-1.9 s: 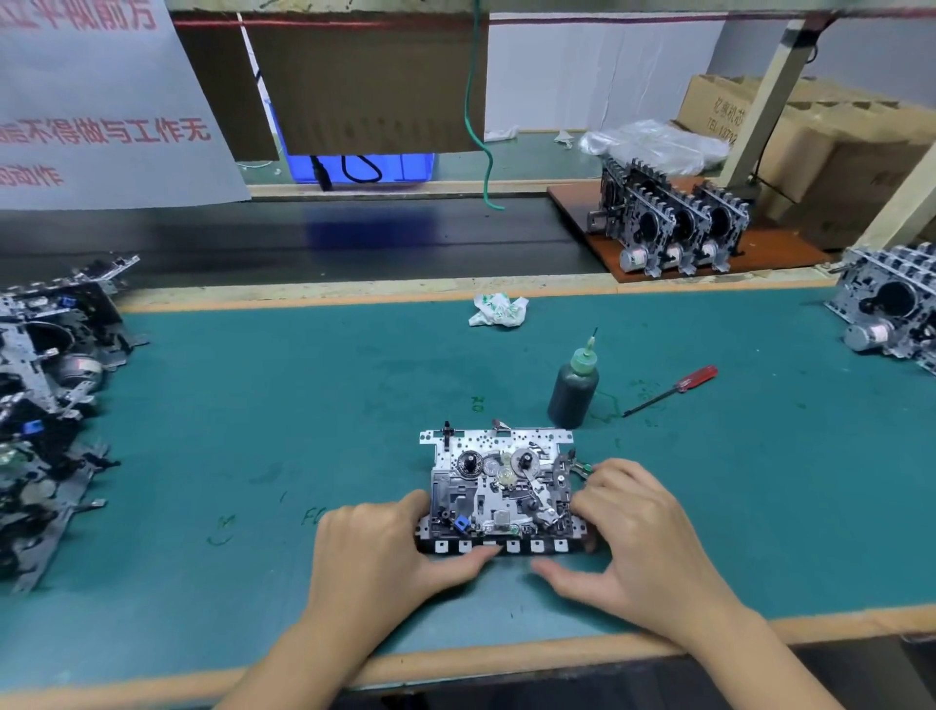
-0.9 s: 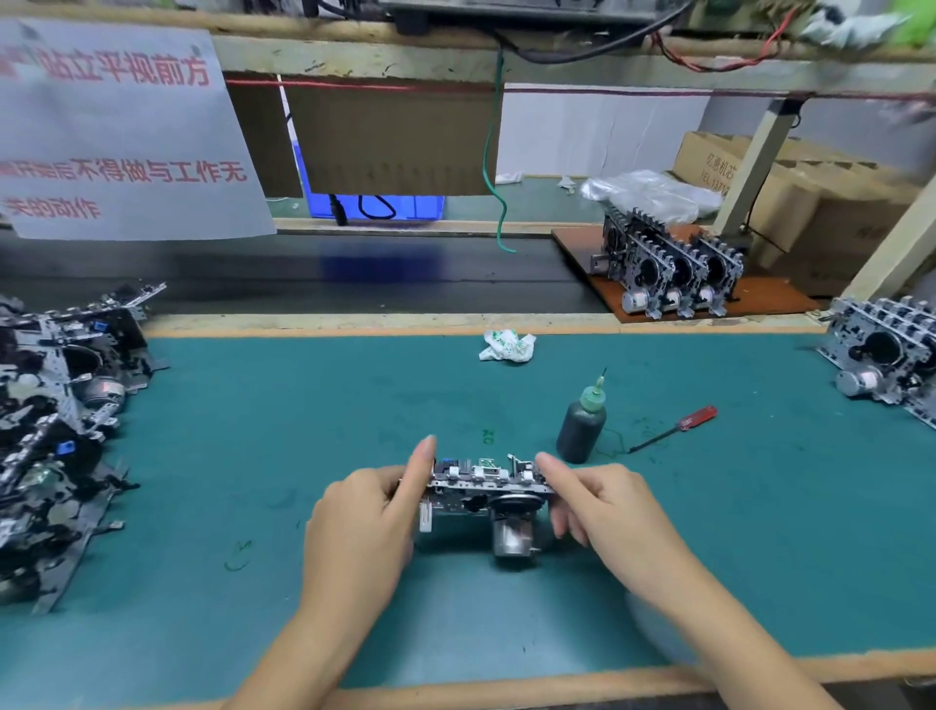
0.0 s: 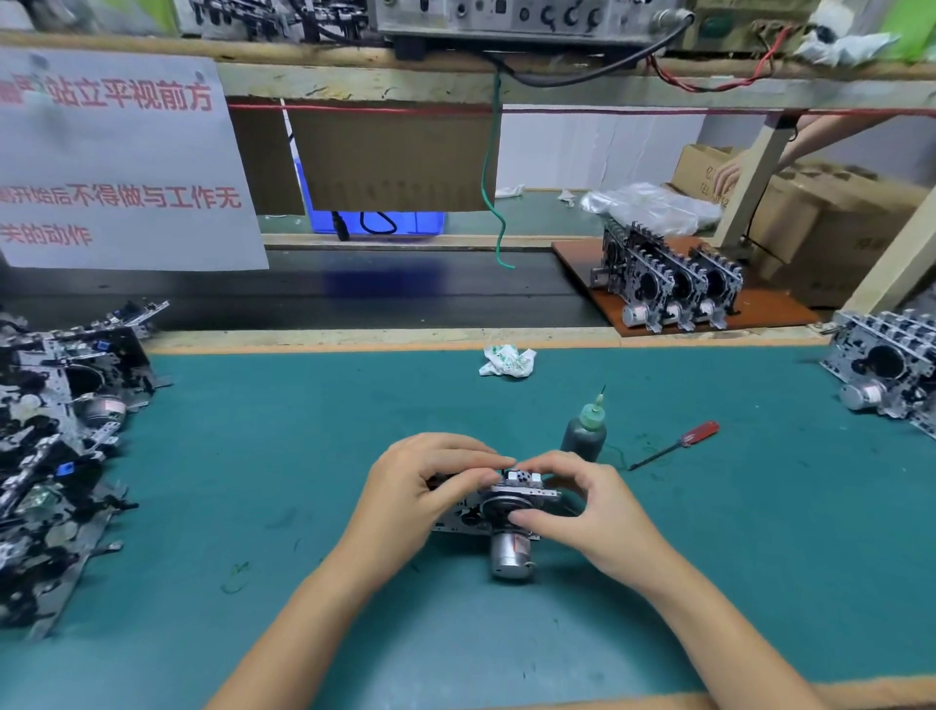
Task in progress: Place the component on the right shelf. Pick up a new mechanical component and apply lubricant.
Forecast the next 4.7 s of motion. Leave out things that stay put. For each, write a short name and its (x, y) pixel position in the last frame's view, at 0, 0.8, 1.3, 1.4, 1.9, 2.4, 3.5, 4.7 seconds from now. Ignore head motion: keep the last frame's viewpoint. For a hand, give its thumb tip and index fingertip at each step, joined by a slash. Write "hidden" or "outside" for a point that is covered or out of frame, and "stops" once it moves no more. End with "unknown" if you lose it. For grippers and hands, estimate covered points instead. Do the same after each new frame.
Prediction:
metal cassette mechanism with motor: (493, 509) (493, 510) (494, 510) (530, 511) outside outside hidden hidden
metal cassette mechanism with motor: (53, 539) (53, 539) (53, 539) (53, 539) hidden hidden (3, 534) (512, 528)
left hand: (501, 468)/(522, 448) (497, 471)/(518, 454) (485, 484)/(487, 480) (526, 469)/(524, 466) outside outside (59, 547)/(34, 531) (491, 606)/(506, 512)
right hand: (507, 517)/(507, 478) (523, 539)/(555, 540) (505, 486)/(561, 496) (548, 481)/(609, 499) outside outside (139, 511)/(138, 486) (605, 492)/(593, 511)

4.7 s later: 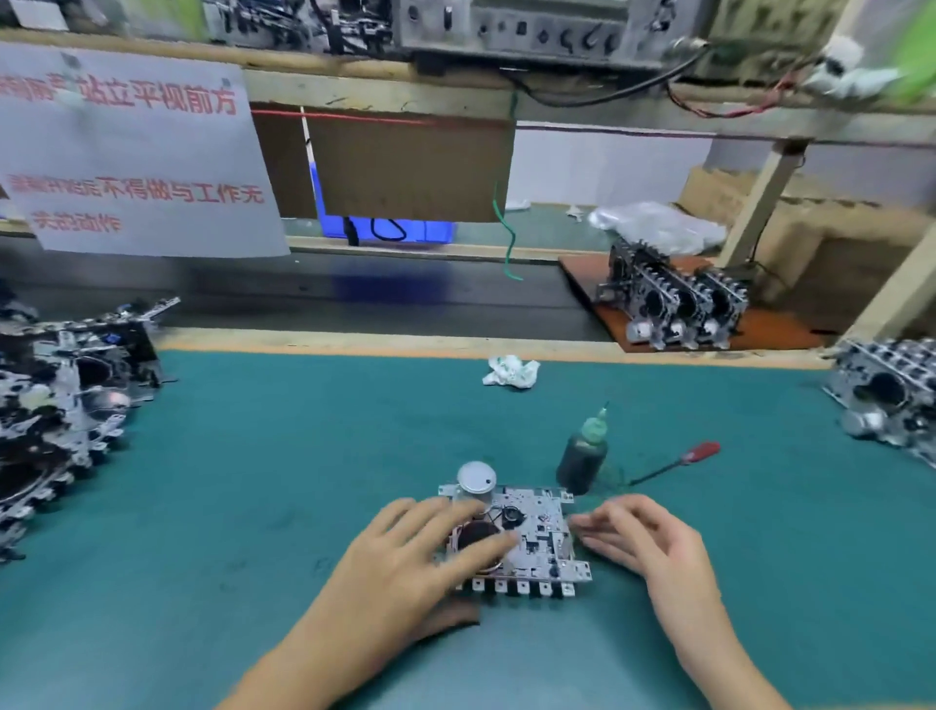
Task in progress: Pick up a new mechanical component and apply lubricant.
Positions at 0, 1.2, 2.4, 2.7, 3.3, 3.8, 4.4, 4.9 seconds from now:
metal cassette mechanism with motor: (512, 539) (523, 549) (499, 516) (482, 512) (475, 509) (477, 510) (484, 509) (485, 512)
green-handled screwdriver: (605, 543) (605, 543) (605, 543) (599, 528) (584, 561) (597, 576) (615, 595) (632, 593)
left hand: (488, 617)/(507, 523) (499, 640)/(485, 468) (417, 471)/(519, 505) (456, 461)/(528, 471) (429, 442)/(515, 483) (446, 445)/(523, 485) (450, 445)/(525, 487) (454, 450)/(522, 490)
right hand: (606, 507)/(593, 525) (544, 575)/(550, 472) (516, 555)/(444, 541) (547, 506)/(542, 508) (517, 508)/(535, 539) (514, 521)/(539, 560) (514, 517)/(567, 577) (513, 520)/(584, 555)

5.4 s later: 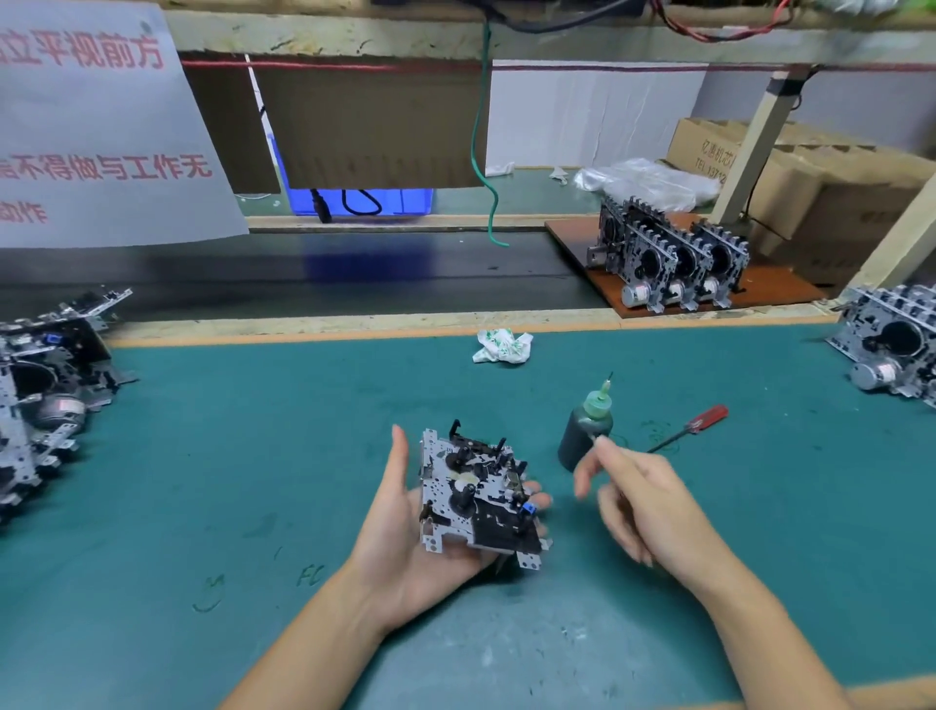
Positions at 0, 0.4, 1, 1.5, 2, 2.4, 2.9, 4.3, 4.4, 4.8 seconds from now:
metal cassette mechanism with motor: (480, 498) (487, 549) (496, 537) (506, 541) (511, 552) stops
left hand: (402, 420)/(514, 468) (472, 439)/(540, 507) (492, 621)/(431, 598) (504, 611)/(410, 622) (509, 676)/(428, 628) (485, 619)/(401, 635) (486, 618)/(404, 633) (521, 646)/(444, 629) (519, 624)/(433, 631) (514, 635)/(407, 632)
right hand: (593, 442)/(582, 505) (563, 555)/(552, 481) (535, 589)/(585, 560) (537, 619)/(595, 580) (539, 600)/(602, 576) (540, 620)/(603, 583) (547, 622)/(602, 584) (553, 611)/(606, 582) (556, 613)/(600, 581) (554, 620)/(598, 584)

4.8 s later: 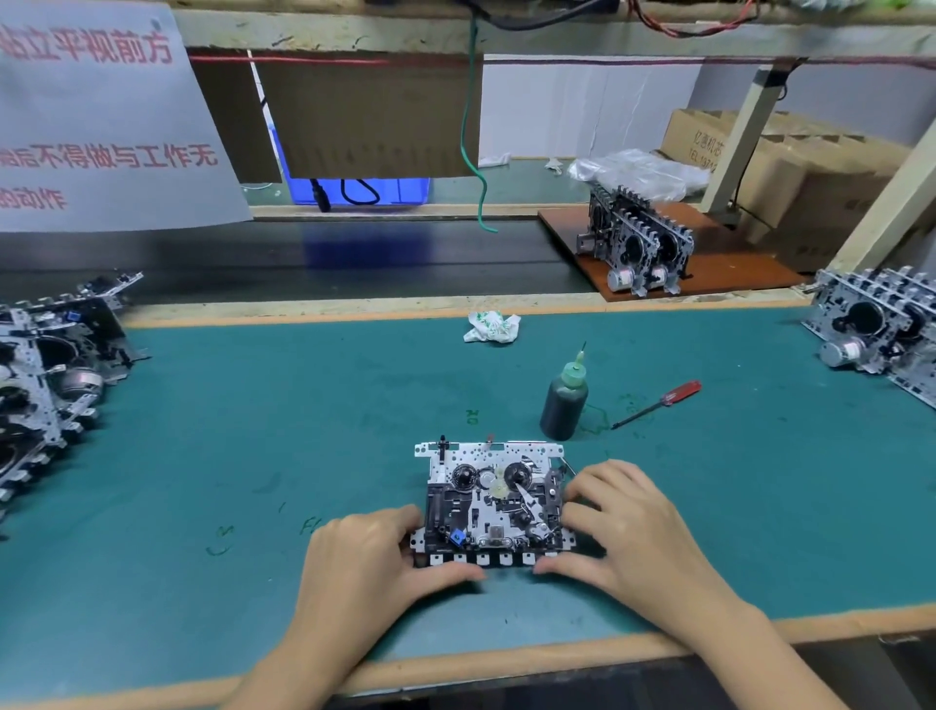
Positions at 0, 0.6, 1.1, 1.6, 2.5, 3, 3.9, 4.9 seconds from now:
metal cassette mechanism with motor: (493, 502) (477, 431) (470, 422) (467, 424) (467, 422) (457, 421) (510, 458) (507, 470)
dark lubricant bottle with green nozzle: (565, 401) (573, 385) (634, 403) (584, 417) (595, 415) (570, 389) (546, 392) (546, 392)
left hand: (490, 568)/(397, 570) (487, 498)/(411, 495) (474, 467)/(411, 466) (472, 467)/(426, 474) (473, 467)/(409, 470) (464, 464)/(401, 492) (569, 536)/(557, 484) (493, 527)/(482, 417)
right hand: (528, 560)/(571, 533) (555, 395)/(570, 369) (642, 388)/(637, 390) (583, 391)/(585, 406) (600, 394)/(602, 414) (547, 403)/(571, 372) (581, 420)/(566, 372) (583, 401)/(575, 391)

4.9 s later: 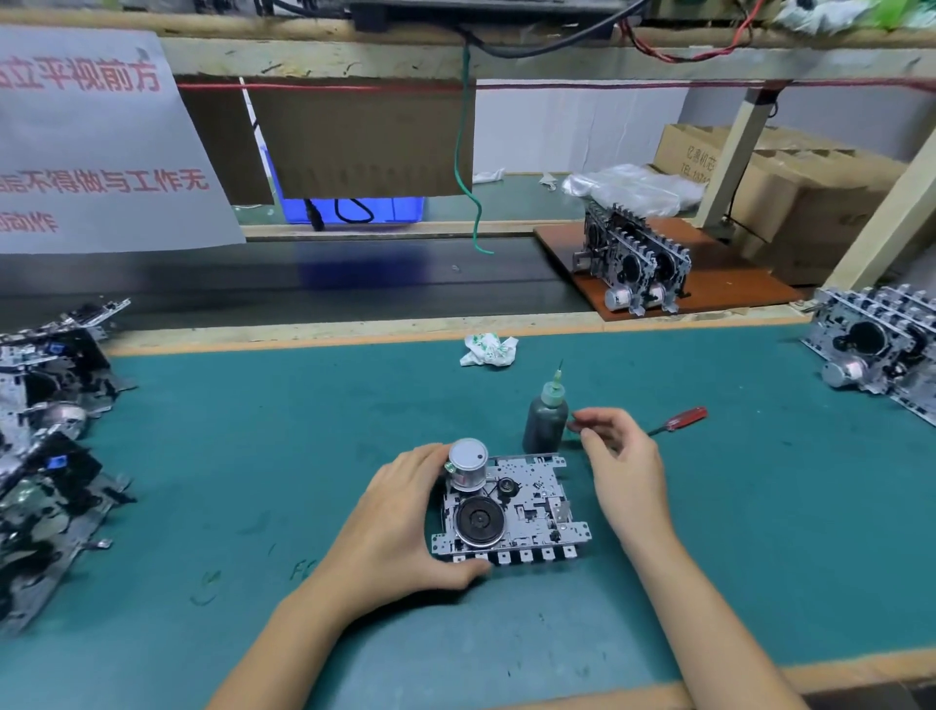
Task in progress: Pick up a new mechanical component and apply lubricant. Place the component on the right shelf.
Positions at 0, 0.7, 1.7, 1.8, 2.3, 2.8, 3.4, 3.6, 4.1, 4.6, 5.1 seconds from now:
metal cassette mechanism with motor: (507, 508) (517, 538) outside outside outside hidden hidden hidden hidden hidden hidden
metal cassette mechanism with motor: (51, 524) (51, 524) (51, 524) (51, 524) (51, 524) (51, 524) (8, 538) (166, 504) (478, 511) (491, 517) (496, 516)
left hand: (494, 570)/(480, 451) (508, 546)/(486, 497) outside outside outside (349, 517)/(347, 531) (36, 542)/(12, 504) (180, 545)/(181, 487) (477, 576)/(463, 510) (486, 590)/(461, 431) (486, 581)/(471, 446)
right hand: (584, 429)/(575, 420) (563, 511)/(576, 591) outside outside outside (410, 546)/(436, 556) (63, 469)/(29, 470) (247, 493)/(227, 461) (510, 577)/(519, 530) (579, 472)/(572, 493) (575, 473)/(567, 497)

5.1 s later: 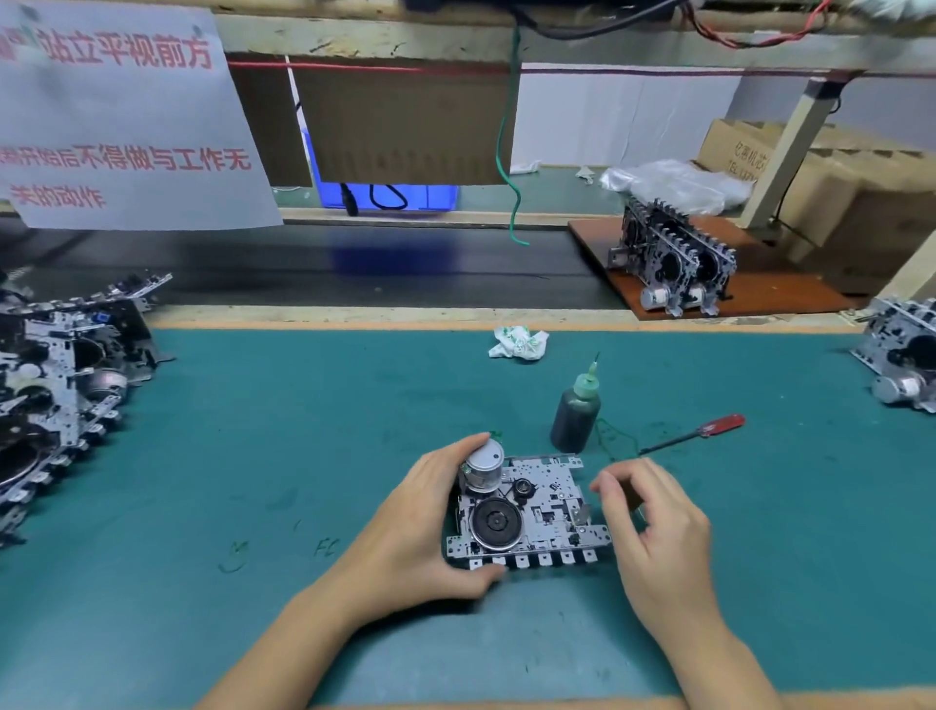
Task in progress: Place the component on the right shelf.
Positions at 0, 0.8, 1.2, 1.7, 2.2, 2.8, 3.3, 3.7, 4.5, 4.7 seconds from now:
metal cassette mechanism with motor: (525, 511) (519, 518) (491, 490) (472, 481) (464, 476) (468, 475) (475, 476) (475, 473) (465, 459) (469, 462)
green-handled screwdriver: (655, 531) (655, 531) (655, 531) (587, 486) (587, 520) (602, 549) (618, 547) (623, 549) (591, 507) (591, 507)
left hand: (509, 574)/(502, 438) (510, 596)/(476, 418) (427, 387)/(556, 431) (414, 405)/(519, 452) (420, 411)/(506, 450) (429, 408)/(509, 450) (439, 410)/(511, 450) (435, 406)/(514, 449) (428, 410)/(502, 433) (422, 404)/(508, 435)
right hand: (607, 474)/(596, 497) (539, 568)/(527, 460) (512, 515)/(446, 499) (585, 483)/(595, 493) (510, 479)/(534, 528) (509, 481)/(559, 528) (505, 480)/(574, 522) (516, 471)/(579, 526) (567, 408)/(610, 394) (556, 426)/(578, 392)

